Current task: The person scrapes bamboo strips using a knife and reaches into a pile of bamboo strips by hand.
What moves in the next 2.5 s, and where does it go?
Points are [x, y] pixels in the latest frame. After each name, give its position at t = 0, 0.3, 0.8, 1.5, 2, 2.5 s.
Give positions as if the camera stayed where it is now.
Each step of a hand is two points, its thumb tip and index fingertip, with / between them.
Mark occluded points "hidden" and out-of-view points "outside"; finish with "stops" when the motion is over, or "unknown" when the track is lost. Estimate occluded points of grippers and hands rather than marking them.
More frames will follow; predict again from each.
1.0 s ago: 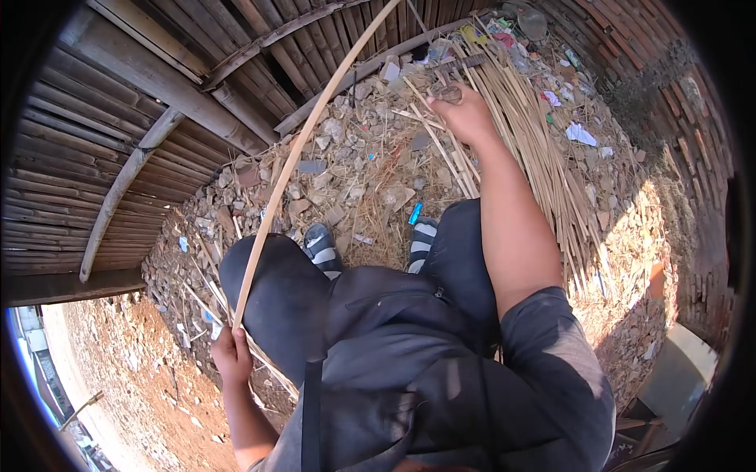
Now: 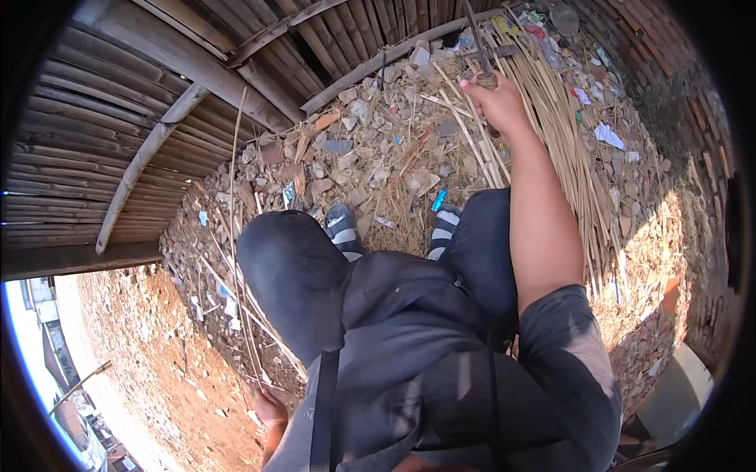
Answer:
long knife with wooden handle: [480, 50] [471, 51] [567, 99] [539, 195] [534, 192] [533, 209]
left hand: [263, 389]/[261, 390] [289, 381]/[290, 383] [266, 336]/[268, 336] [286, 324]/[286, 322] [291, 330]/[291, 327] [293, 331]/[292, 327]
right hand: [461, 85]/[473, 81] [456, 87]/[470, 79] [550, 129]/[557, 135] [543, 223]/[550, 221] [545, 228]/[550, 222] [546, 246]/[552, 240]

